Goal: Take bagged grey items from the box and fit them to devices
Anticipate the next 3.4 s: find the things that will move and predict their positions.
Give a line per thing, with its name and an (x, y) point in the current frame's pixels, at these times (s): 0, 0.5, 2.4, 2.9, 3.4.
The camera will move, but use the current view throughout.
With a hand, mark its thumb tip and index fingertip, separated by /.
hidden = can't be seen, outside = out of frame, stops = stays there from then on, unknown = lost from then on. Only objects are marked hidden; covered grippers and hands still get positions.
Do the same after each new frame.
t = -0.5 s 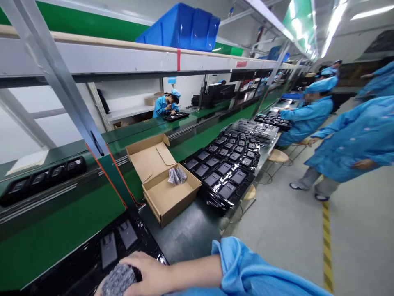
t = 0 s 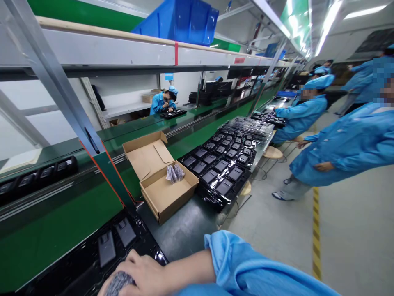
bubble wrap bag: (118, 284) (121, 291) (143, 289) (149, 288) (158, 282)
dark grey flat battery pack: hidden hidden (93, 276) (81, 273) (69, 271)
dark grey flat battery pack: hidden hidden (110, 281) (121, 273) (133, 274)
right hand: outside/(114, 270) (112, 279)/(116, 270) outside/(114, 272) (123, 294)/(121, 284) (135, 284)/(135, 274)

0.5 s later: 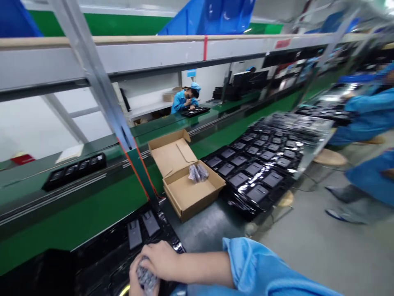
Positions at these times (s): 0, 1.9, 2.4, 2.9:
bubble wrap bag: (147, 278) (166, 282) (172, 282) (181, 279)
dark grey flat battery pack: hidden (123, 258) (114, 253) (105, 249)
dark grey flat battery pack: hidden (137, 267) (147, 262) (156, 265)
right hand: (139, 265)/(142, 258) (140, 285)/(140, 259) (148, 281)/(146, 271) (159, 275)/(158, 266)

